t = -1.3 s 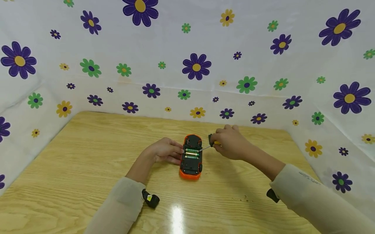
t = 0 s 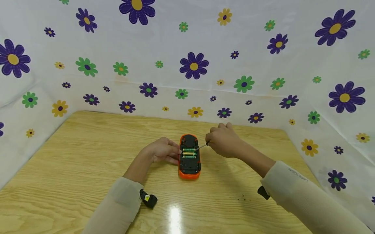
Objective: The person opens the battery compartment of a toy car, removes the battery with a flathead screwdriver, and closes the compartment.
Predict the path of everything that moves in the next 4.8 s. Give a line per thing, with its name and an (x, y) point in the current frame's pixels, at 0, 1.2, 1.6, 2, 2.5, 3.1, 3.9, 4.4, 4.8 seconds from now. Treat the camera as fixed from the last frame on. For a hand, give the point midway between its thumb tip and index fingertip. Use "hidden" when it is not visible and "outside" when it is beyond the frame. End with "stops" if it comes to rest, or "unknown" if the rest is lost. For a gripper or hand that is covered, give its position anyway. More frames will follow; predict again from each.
yellow-handled screwdriver: (210, 143) (214, 144) (212, 144) (209, 145) (207, 146) (209, 145) (216, 148) stops
right hand: (208, 144) (211, 147) (211, 147) (209, 146) (209, 147) (208, 147) (212, 150) stops

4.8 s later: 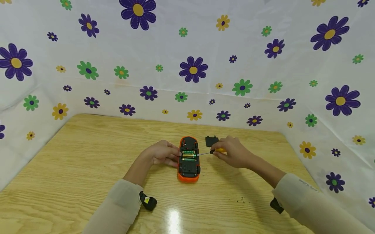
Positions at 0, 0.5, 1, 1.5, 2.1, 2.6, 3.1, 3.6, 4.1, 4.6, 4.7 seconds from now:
yellow-handled screwdriver: (215, 151) (214, 152) (209, 150) (203, 152) (207, 150) (211, 151) (213, 152) (213, 153) (214, 153) (218, 154) (219, 153)

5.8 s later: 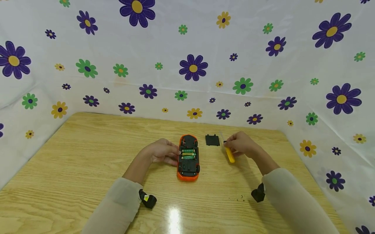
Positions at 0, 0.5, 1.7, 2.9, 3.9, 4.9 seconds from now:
right hand: (224, 144) (223, 146) (219, 137) (196, 146) (192, 145) (190, 150)

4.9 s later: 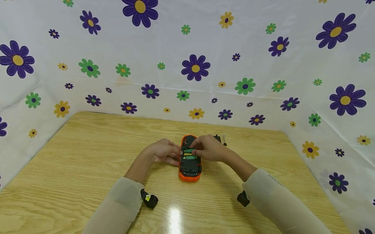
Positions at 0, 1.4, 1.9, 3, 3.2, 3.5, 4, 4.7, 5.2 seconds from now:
green battery: (189, 151) (213, 146) (215, 147) (215, 148) (215, 147) (214, 147) hidden hidden hidden
right hand: (192, 151) (215, 145) (218, 146) (218, 148) (218, 146) (214, 145) (202, 148) (197, 154) (197, 154)

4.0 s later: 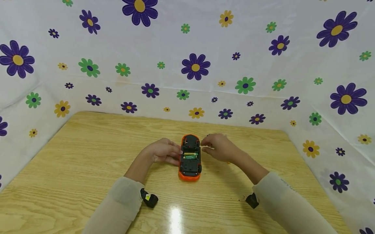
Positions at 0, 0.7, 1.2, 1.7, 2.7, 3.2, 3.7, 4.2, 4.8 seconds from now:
gold battery: (190, 154) (190, 154) (190, 154) (190, 154) (191, 153) (193, 153) (191, 153) (196, 151) (209, 149)
right hand: (202, 147) (197, 153) (197, 154) (197, 154) (198, 152) (199, 151) (195, 152) (199, 151) (212, 148)

